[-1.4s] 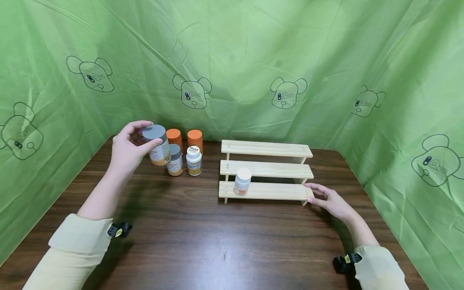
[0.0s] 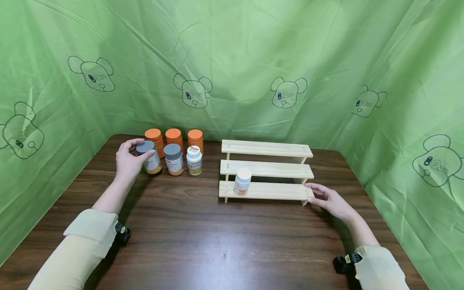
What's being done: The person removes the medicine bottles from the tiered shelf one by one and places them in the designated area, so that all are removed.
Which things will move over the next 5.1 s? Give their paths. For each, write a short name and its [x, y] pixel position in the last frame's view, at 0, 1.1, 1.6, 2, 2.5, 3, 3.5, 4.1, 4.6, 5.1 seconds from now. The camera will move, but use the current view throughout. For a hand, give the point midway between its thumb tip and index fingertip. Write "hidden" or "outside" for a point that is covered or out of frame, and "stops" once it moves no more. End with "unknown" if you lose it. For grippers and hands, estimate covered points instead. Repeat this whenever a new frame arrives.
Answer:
left hand: [145, 145] [146, 147] [146, 144] [155, 143] [174, 142] [204, 148] [226, 160] [238, 172] [242, 173] [242, 175]

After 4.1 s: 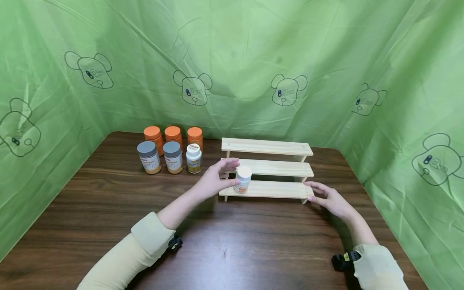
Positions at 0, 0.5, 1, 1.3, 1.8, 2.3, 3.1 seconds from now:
small white bottle with orange-marked label: [243, 179] [243, 179] [243, 178] [241, 178] [234, 178] [223, 176] [202, 175]
left hand: [238, 171] [242, 172] [243, 173] [242, 174] [235, 172] [223, 171] [201, 170]

